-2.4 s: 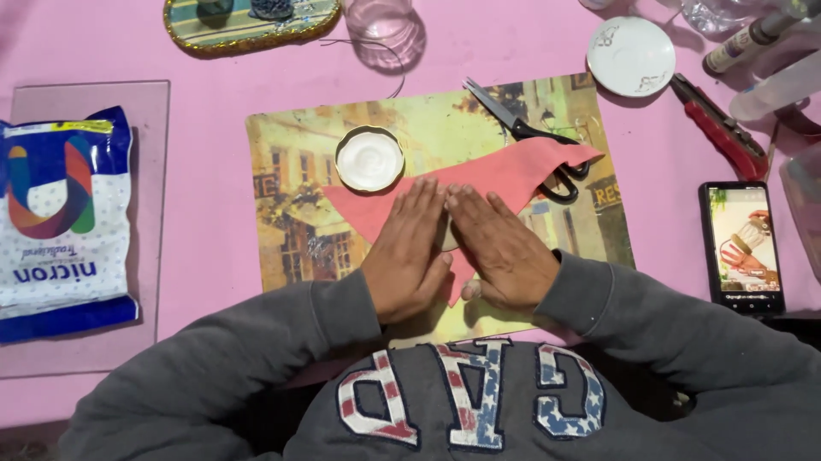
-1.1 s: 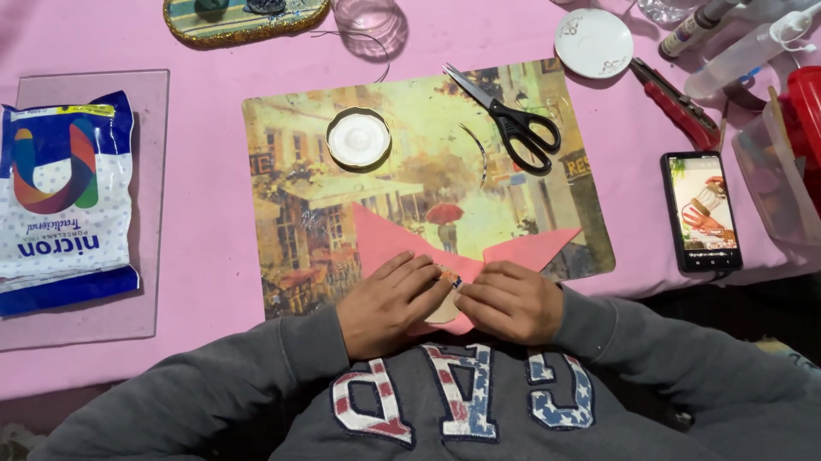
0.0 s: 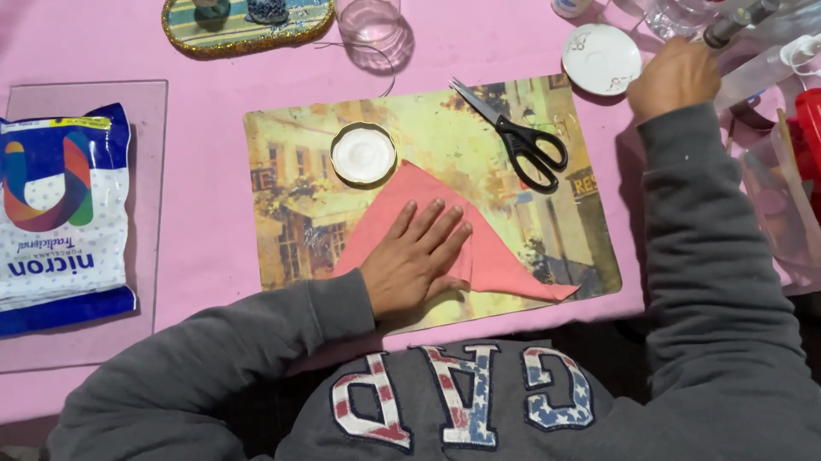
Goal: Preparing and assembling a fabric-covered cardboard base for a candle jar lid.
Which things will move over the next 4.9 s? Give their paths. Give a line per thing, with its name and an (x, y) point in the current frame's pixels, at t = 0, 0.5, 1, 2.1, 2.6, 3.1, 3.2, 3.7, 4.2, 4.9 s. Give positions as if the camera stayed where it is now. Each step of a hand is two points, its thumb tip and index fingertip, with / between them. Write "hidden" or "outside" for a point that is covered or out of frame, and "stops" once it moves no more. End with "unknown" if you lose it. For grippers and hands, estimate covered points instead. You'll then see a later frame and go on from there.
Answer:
pink fabric piece: (449, 237) (420, 214) (423, 222) (423, 222) (423, 222) (423, 222) (423, 222) (423, 222) (454, 221) (421, 228)
white jar lid with gold rim: (363, 154) (363, 154) (363, 154) (338, 149) stops
left hand: (465, 286)/(469, 224) (462, 253)/(455, 187) (437, 249)/(425, 193) (442, 256)/(390, 175) (439, 257)/(388, 176) (431, 253)/(394, 191) (427, 254)/(385, 191) (437, 247)/(434, 191) (441, 250)/(446, 171) (442, 205)/(458, 200)
right hand: (662, 81)/(671, 64) (469, 209)/(468, 199) (420, 286)/(434, 201) (413, 289)/(406, 200) (414, 276)/(404, 190) (430, 272)/(427, 189) (429, 272)/(428, 188) (496, 190)/(500, 134) (536, 176)/(524, 150) (451, 174)/(454, 132)

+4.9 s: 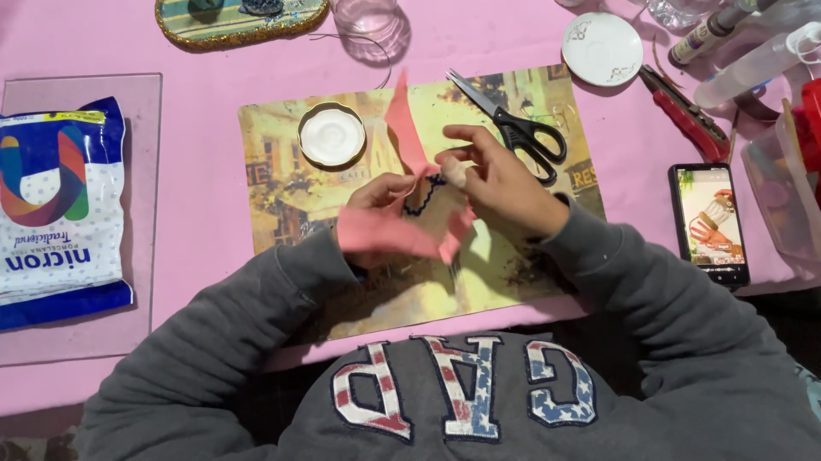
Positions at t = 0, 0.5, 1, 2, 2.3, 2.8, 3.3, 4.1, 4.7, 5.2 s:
pink fabric piece: (410, 218) (411, 187) (402, 211) (423, 190) (408, 145) (401, 155) (396, 162) (393, 190) (390, 203) (389, 209)
round cardboard disc: (430, 205) (415, 210) (388, 243) (396, 199) (381, 176) (376, 185) (374, 193) (377, 212) (379, 225) (380, 232)
black-handled scissors: (507, 123) (507, 123) (502, 132) (511, 242) (491, 214) (481, 211) (481, 219) (478, 223) stops
left hand: (436, 197)/(453, 193) (427, 217)/(430, 178) (391, 242)/(436, 197) (401, 202)/(436, 162) (395, 181)/(422, 126) (387, 194)/(423, 134) (385, 197)/(426, 143) (377, 197)/(426, 167) (390, 217)/(434, 190) (391, 226)/(433, 203)
right hand: (446, 167)/(449, 124) (484, 129)/(451, 116) (525, 158)/(519, 130) (530, 285)/(490, 263) (501, 253)/(480, 241) (480, 248)/(473, 234) (478, 254)/(468, 240) (479, 261)/(470, 249) (477, 265)/(468, 250) (475, 265)/(462, 248)

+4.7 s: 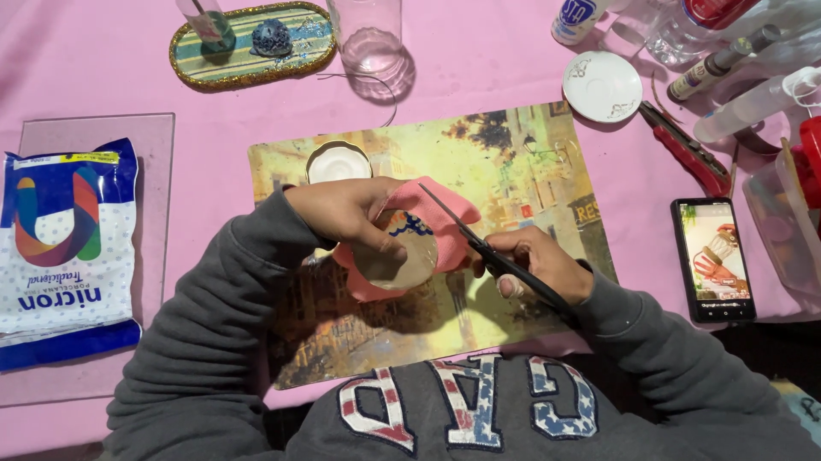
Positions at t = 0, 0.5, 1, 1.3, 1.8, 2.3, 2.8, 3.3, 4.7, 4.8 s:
pink fabric piece: (417, 227) (417, 232) (418, 236) (418, 241) (418, 246) (417, 212) (443, 205) stops
round cardboard disc: (395, 250) (397, 256) (396, 259) (397, 263) (399, 267) (433, 215) (441, 185) (438, 204) (421, 210) (421, 208)
black-handled scissors: (482, 248) (483, 248) (483, 248) (482, 247) (484, 245) (511, 228) (516, 241) (508, 250) (497, 252) (497, 250)
left hand: (406, 242)/(445, 218) (407, 250)/(445, 229) (404, 264)/(448, 242) (404, 267)/(384, 249) (414, 269)/(429, 261) (384, 155)/(436, 172) (383, 150)/(439, 151) (443, 194)/(443, 169) (410, 205)/(435, 171) (409, 204)/(433, 168)
right hand: (487, 285)/(478, 273) (484, 286)/(472, 271) (499, 291)/(470, 261) (482, 290)/(479, 271) (480, 286)/(479, 268) (510, 255)/(501, 268) (512, 257)/(495, 273) (510, 269)/(481, 267) (488, 302)/(473, 276) (482, 294)/(478, 280)

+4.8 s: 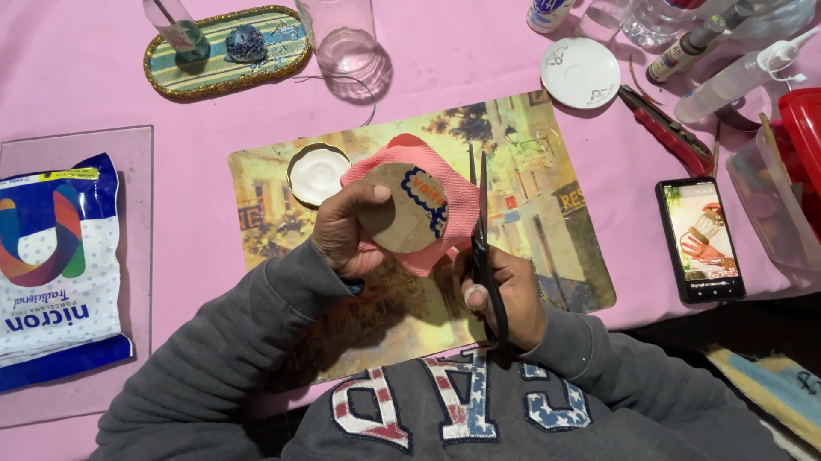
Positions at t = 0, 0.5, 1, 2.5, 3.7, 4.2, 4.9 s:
pink fabric piece: (423, 201) (426, 209) (429, 215) (421, 246) (389, 193) (409, 202) (407, 208)
round cardboard disc: (403, 207) (409, 215) (415, 225) (426, 266) (379, 219) (390, 228) (387, 232)
black-handled scissors: (481, 246) (486, 250) (491, 256) (515, 194) (466, 303) (482, 268) (479, 269)
left hand: (390, 204)/(413, 166) (391, 206)/(421, 183) (408, 211)/(417, 197) (433, 240)/(442, 170) (384, 202)/(403, 107) (400, 215)/(415, 125) (399, 218)/(416, 131)
right hand: (467, 292)/(465, 276) (479, 299)/(464, 279) (484, 304)/(468, 280) (451, 244)/(471, 206) (504, 336)/(445, 334) (496, 326)/(447, 285) (479, 315)/(457, 284)

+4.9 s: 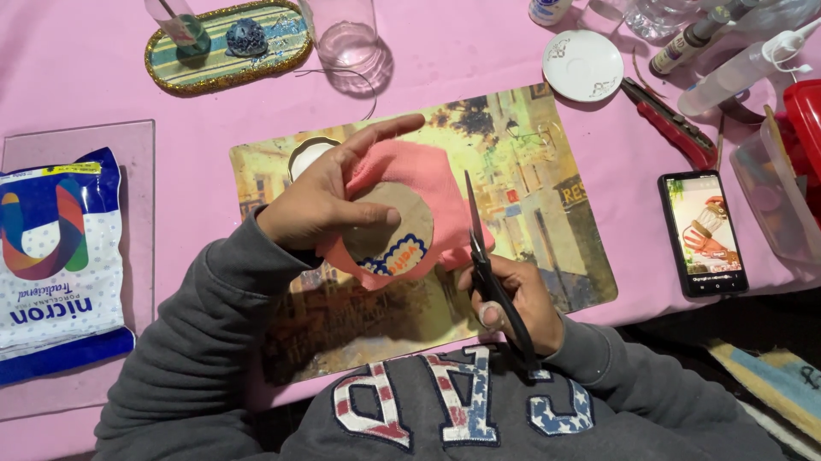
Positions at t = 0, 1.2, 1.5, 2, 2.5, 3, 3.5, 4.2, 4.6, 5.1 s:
pink fabric piece: (408, 205) (404, 217) (406, 222) (399, 233) (401, 236) (399, 242) (399, 244) (461, 199) (430, 202) (416, 172)
round cardboard disc: (387, 229) (383, 241) (385, 249) (383, 260) (382, 263) (378, 268) (385, 245) (453, 190) (420, 194) (403, 166)
black-handled scissors: (482, 266) (476, 271) (474, 269) (472, 268) (470, 267) (465, 264) (484, 256) (490, 244) (468, 256) (464, 264)
left hand: (401, 215)/(418, 126) (399, 233)/(423, 142) (401, 237)/(430, 153) (401, 248)/(436, 163) (398, 253)/(435, 163) (394, 257)/(435, 170) (386, 213)/(413, 168) (425, 175)/(428, 201) (429, 166)/(445, 187) (425, 159)/(396, 137)
right hand: (482, 313)/(459, 281) (478, 308)/(460, 289) (466, 312)/(462, 283) (467, 311)/(458, 279) (467, 307)/(462, 284) (468, 308)/(446, 270) (469, 291)/(474, 283) (476, 259)/(475, 278) (454, 287)/(459, 294) (483, 266)/(432, 284)

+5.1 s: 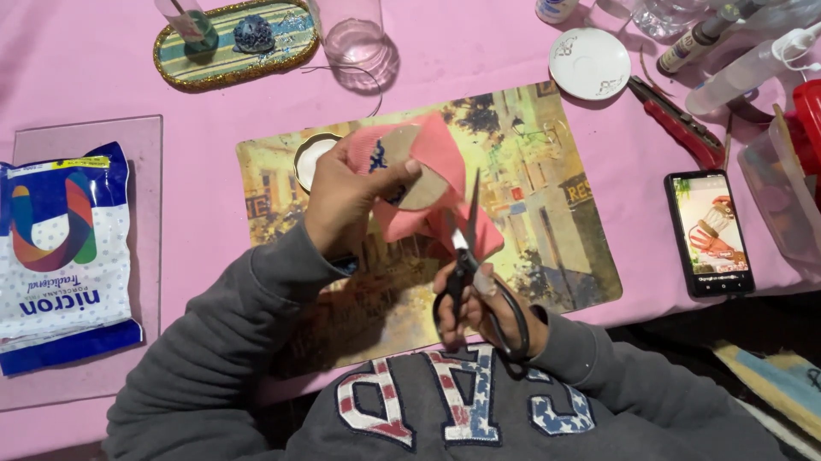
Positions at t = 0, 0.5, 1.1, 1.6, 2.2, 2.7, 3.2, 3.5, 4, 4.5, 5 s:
pink fabric piece: (417, 173) (413, 148) (443, 138) (468, 144) (359, 64) (413, 156) (413, 174) (415, 168) (418, 171) (399, 161) (418, 171)
round cardboard disc: (404, 166) (396, 143) (433, 144) (454, 152) (372, 78) (403, 141) (395, 164) (395, 161) (396, 162) (386, 153) (399, 164)
black-handled scissors: (466, 265) (445, 284) (448, 265) (530, 181) (469, 289) (460, 248) (462, 228) (462, 220) (465, 223) (459, 260) (472, 239)
left hand: (426, 160)/(397, 138) (416, 152)/(414, 123) (443, 157)/(435, 128) (458, 168)/(430, 151) (392, 67)/(387, 42) (413, 134)/(420, 107) (394, 159)/(391, 144) (397, 158)/(403, 149) (394, 158)/(398, 141) (379, 151)/(392, 134) (399, 161)/(403, 143)
right hand: (484, 267)/(433, 285) (452, 299)/(425, 324) (462, 285)/(451, 311) (477, 201)/(489, 198) (505, 325)/(455, 327) (486, 299)/(411, 267) (470, 264)/(421, 243) (461, 260)/(425, 245) (453, 250)/(429, 249) (485, 295)/(424, 281) (485, 288)/(432, 259)

